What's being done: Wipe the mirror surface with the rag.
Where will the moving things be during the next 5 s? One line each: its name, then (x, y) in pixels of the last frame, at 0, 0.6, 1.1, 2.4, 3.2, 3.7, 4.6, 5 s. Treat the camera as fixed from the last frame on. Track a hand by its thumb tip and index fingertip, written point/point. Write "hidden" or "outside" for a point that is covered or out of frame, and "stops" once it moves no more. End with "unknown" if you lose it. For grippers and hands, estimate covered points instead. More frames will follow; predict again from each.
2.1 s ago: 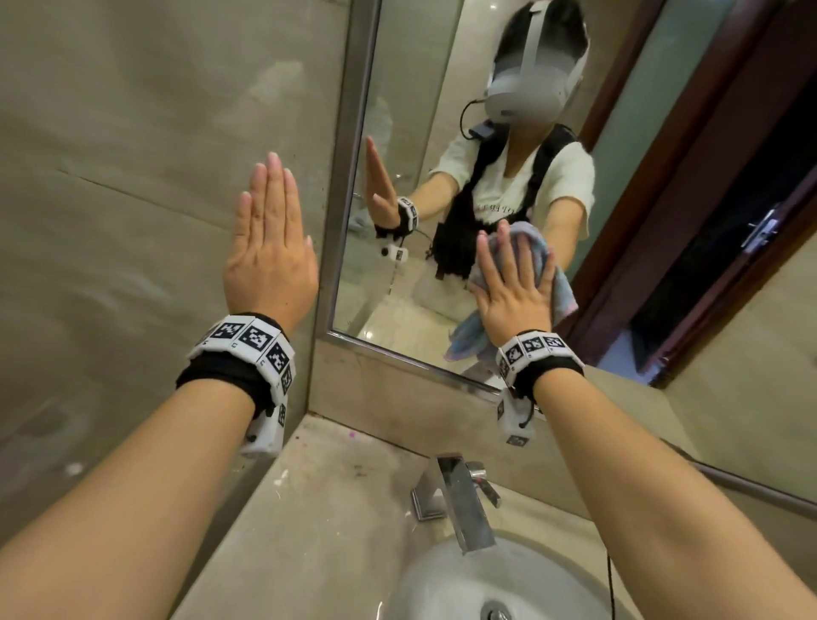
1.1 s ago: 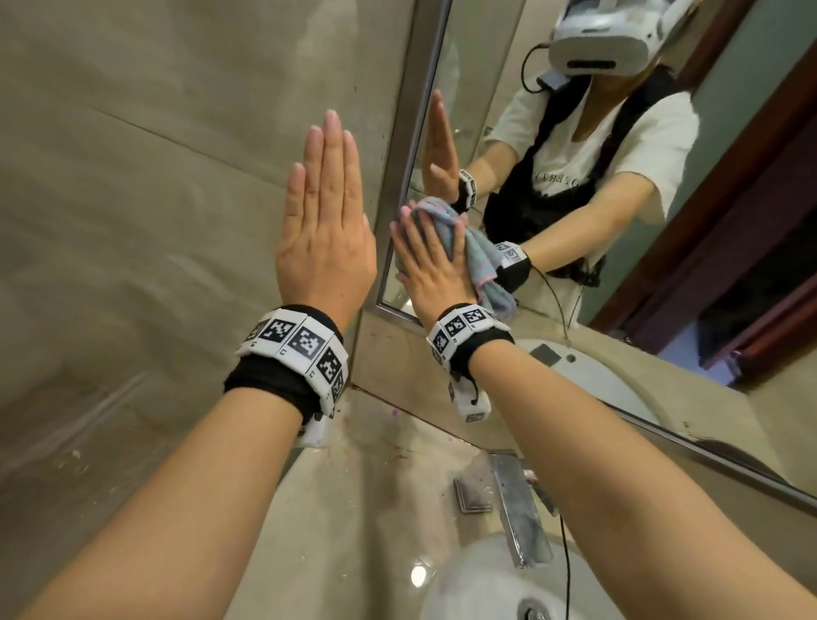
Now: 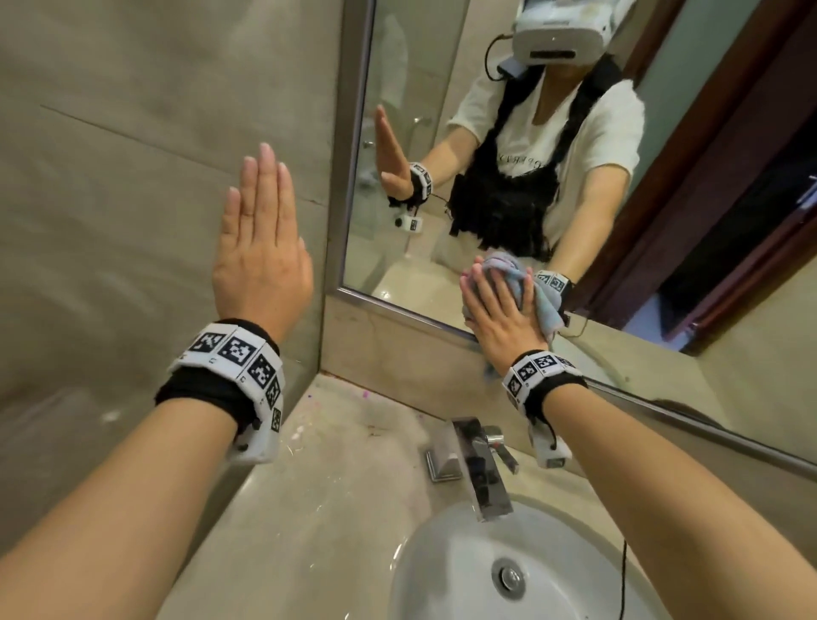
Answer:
blue-grey rag with pink trim: (521, 297) (396, 282) (384, 280) (386, 279) (594, 356) (759, 427) (806, 438) (632, 374)
left hand: (291, 227)/(269, 152) (288, 237)/(266, 170) (295, 233)/(268, 168) (293, 233)/(272, 169) (426, 296)/(417, 235) (587, 337)/(585, 277) (617, 368)/(611, 317) (506, 361)/(496, 309)
right hand: (470, 313)/(468, 270) (363, 317)/(350, 288) (370, 317)/(336, 292) (368, 355)/(339, 286) (570, 346)/(579, 306) (810, 409)/outside (807, 416)/outside (629, 352)/(666, 381)

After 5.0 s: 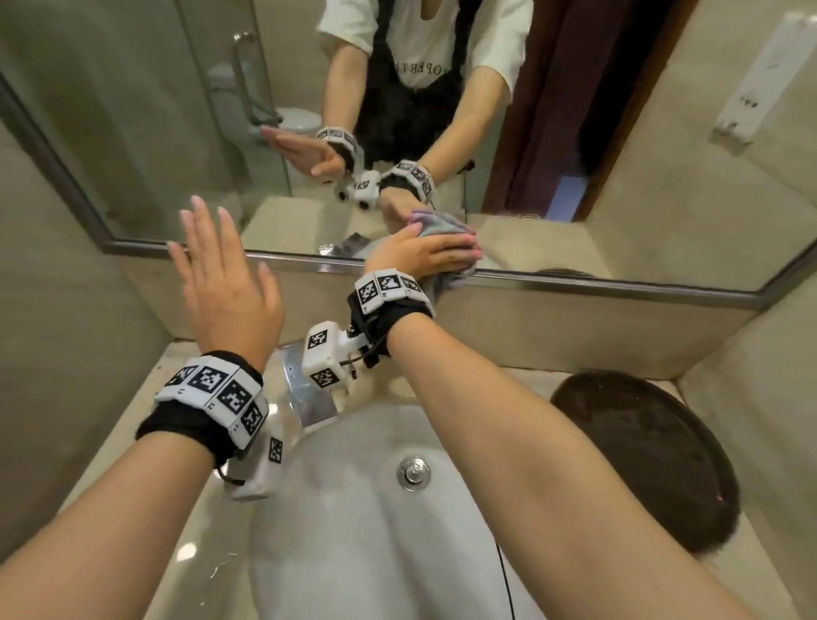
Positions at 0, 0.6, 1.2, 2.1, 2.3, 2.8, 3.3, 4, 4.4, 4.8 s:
blue-grey rag with pink trim: (439, 245) (484, 235) (696, 222) (571, 257) (696, 247) outside outside outside outside outside
left hand: (258, 264)/(218, 210) (225, 270)/(181, 217) (377, 227)/(351, 160) (475, 283)/(464, 228) (487, 260)/(474, 201) (515, 32)/outside outside outside outside outside
right hand: (427, 223)/(476, 243) (462, 207)/(502, 234) (768, 175)/(773, 217) (601, 223)/(637, 255) (722, 213)/(739, 254) outside unknown

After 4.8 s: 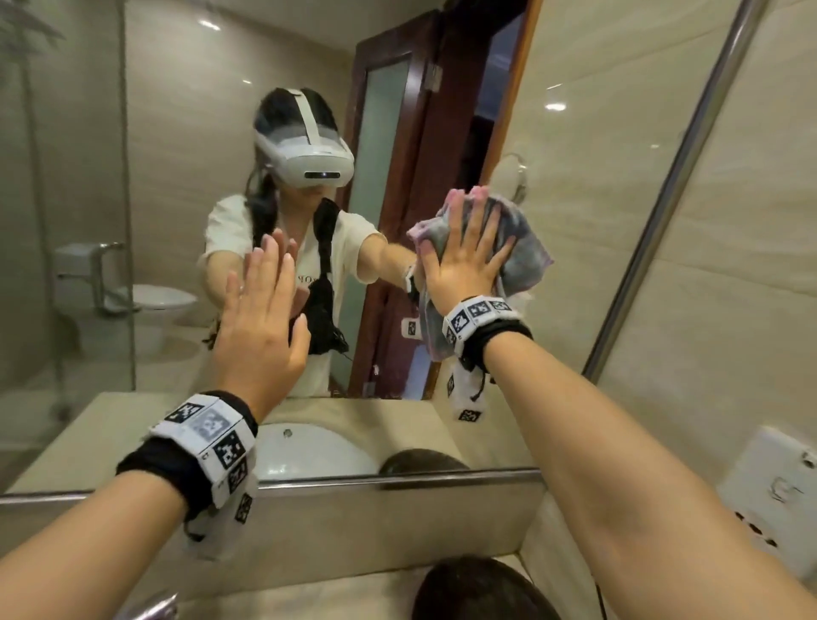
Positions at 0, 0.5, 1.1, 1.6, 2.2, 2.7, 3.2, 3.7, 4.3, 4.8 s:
blue-grey rag with pink trim: (483, 253) (361, 448) (180, 249) outside outside outside outside outside outside outside
left hand: (299, 317)/(284, 254) (167, 409)/(149, 351) outside unknown
right hand: (421, 240)/(461, 196) (308, 458)/(338, 402) (105, 303)/(106, 237) outside outside outside outside outside outside outside

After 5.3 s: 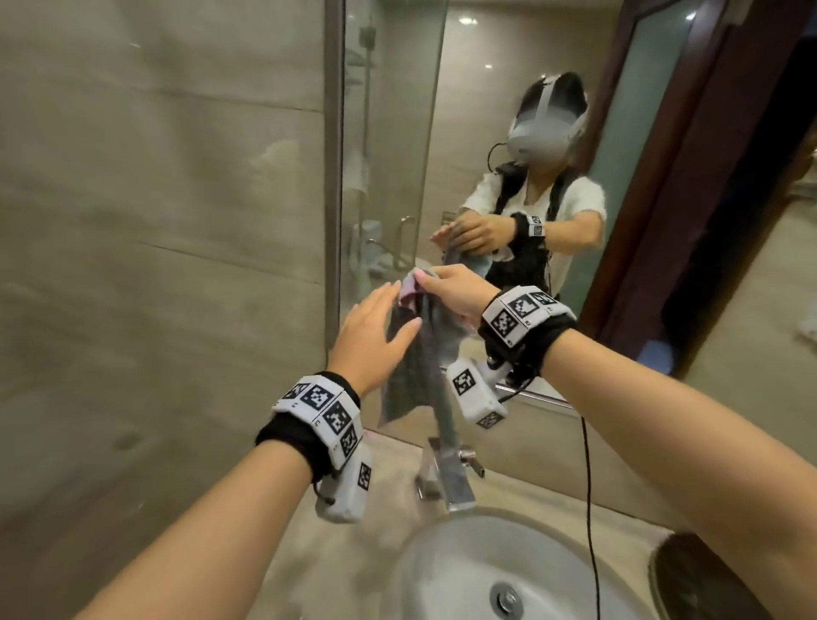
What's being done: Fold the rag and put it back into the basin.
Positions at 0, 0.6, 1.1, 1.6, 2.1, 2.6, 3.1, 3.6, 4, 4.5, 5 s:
blue-grey rag with pink trim: (419, 348) (577, 535) outside outside outside outside outside outside outside outside outside
left hand: (416, 316)/(402, 279) (529, 365)/(540, 390) (724, 515)/(746, 557) outside outside outside outside outside outside outside outside
right hand: (412, 276)/(404, 295) (579, 469)/(606, 480) outside outside outside outside outside outside outside outside outside

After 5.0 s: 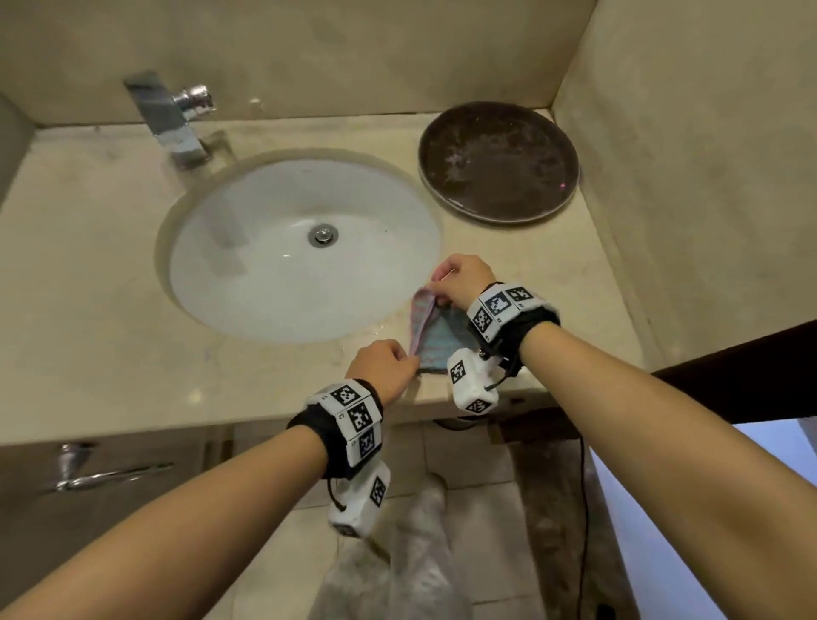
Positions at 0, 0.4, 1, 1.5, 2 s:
blue-grey rag with pink trim: (442, 332) (453, 332) (461, 328) (506, 169) (499, 141)
left hand: (413, 356)/(408, 368) (417, 311)/(400, 301) (433, 300)/(429, 286) (484, 157)/(479, 150) (479, 151)/(480, 152)
right hand: (427, 287)/(433, 283) (483, 285)/(494, 290) (487, 288)/(480, 286) (541, 153)/(535, 146) (535, 160)/(527, 158)

